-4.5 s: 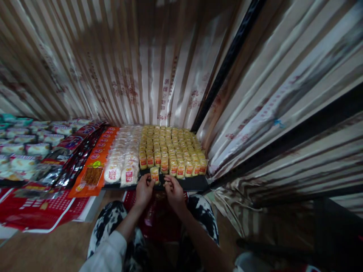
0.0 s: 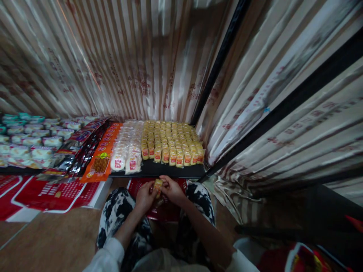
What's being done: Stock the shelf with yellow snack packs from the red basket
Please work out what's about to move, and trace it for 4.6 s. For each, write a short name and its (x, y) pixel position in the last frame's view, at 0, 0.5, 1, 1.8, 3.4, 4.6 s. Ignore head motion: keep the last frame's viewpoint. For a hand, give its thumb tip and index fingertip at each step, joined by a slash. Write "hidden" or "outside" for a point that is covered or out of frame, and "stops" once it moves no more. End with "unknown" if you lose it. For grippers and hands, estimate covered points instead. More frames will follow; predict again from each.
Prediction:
yellow snack pack: (158, 186) (156, 174) (150, 163) (152, 154) stops
left hand: (156, 189)/(156, 183) (155, 174)/(153, 171) (150, 162)/(147, 160) (151, 155)/(147, 150) unknown
right hand: (159, 188)/(159, 178) (161, 177)/(161, 168) (159, 174)/(155, 165) (161, 167)/(156, 159) unknown

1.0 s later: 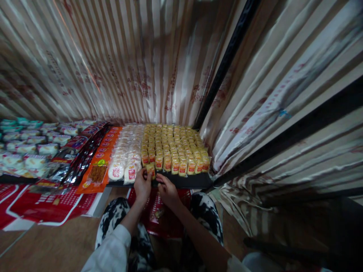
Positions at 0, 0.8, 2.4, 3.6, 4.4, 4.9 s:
yellow snack pack: (151, 172) (152, 162) stops
left hand: (150, 171)/(148, 169) (151, 163)/(147, 158) unknown
right hand: (160, 185)/(156, 175) (162, 177)/(157, 167) unknown

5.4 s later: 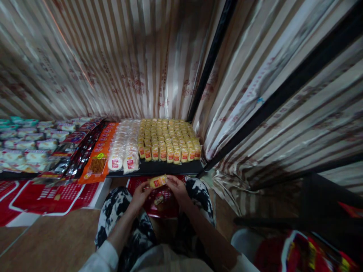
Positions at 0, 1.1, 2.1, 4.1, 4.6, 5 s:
yellow snack pack: (158, 181) (154, 159) (156, 156) stops
left hand: (153, 186)/(151, 182) (155, 158)/(152, 155) (156, 160)/(152, 154) (156, 196)/(156, 195) (156, 189)/(155, 187) (159, 186)/(157, 179)
right hand: (165, 180)/(164, 178) (164, 169)/(161, 164) (167, 173)/(162, 169) (163, 187)/(161, 188) (164, 185)/(163, 190) (167, 182)/(166, 188)

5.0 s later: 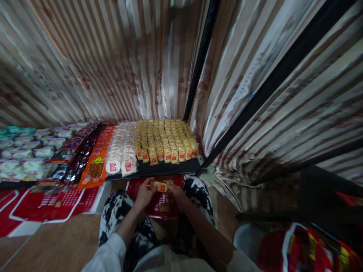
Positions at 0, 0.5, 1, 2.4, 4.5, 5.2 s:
yellow snack pack: (161, 187) (160, 165) (162, 157) stops
left hand: (157, 186)/(155, 179) (157, 163)/(161, 157) (161, 159)/(163, 152) (152, 169)/(156, 158) (157, 190)/(156, 187) (145, 194)/(147, 188)
right hand: (166, 182)/(165, 189) (165, 173)/(162, 169) (164, 170)/(160, 163) (163, 169)/(160, 161) (158, 190)/(156, 189) (157, 193)/(153, 186)

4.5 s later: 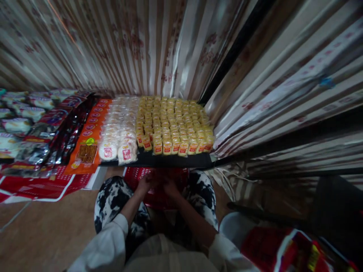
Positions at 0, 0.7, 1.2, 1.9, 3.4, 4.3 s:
yellow snack pack: hidden (151, 185) (146, 186) (145, 175) (148, 145) (150, 145)
left hand: (158, 180)/(156, 176) (145, 192)/(149, 183) (139, 188)/(142, 187) (143, 175)/(140, 169) (149, 147)/(146, 140) (149, 147)/(147, 142)
right hand: (159, 179)/(157, 178) (159, 189)/(155, 179) (151, 187)/(150, 183) (150, 182)/(151, 178) (162, 165)/(158, 162) (162, 162)/(158, 154)

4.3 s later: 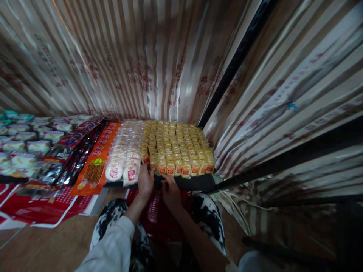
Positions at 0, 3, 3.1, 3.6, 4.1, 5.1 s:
yellow snack pack: hidden hidden hidden (161, 208) (161, 211) (151, 201)
left hand: (152, 168)/(151, 163) (162, 209)/(164, 209) (159, 209)/(164, 206) (157, 223)/(158, 207) (155, 220)/(157, 211) (147, 204)/(147, 194)
right hand: (165, 184)/(161, 175) (171, 209)/(169, 205) (171, 207)/(168, 202) (166, 203)/(166, 198) (168, 199)/(166, 202) (160, 202)/(160, 200)

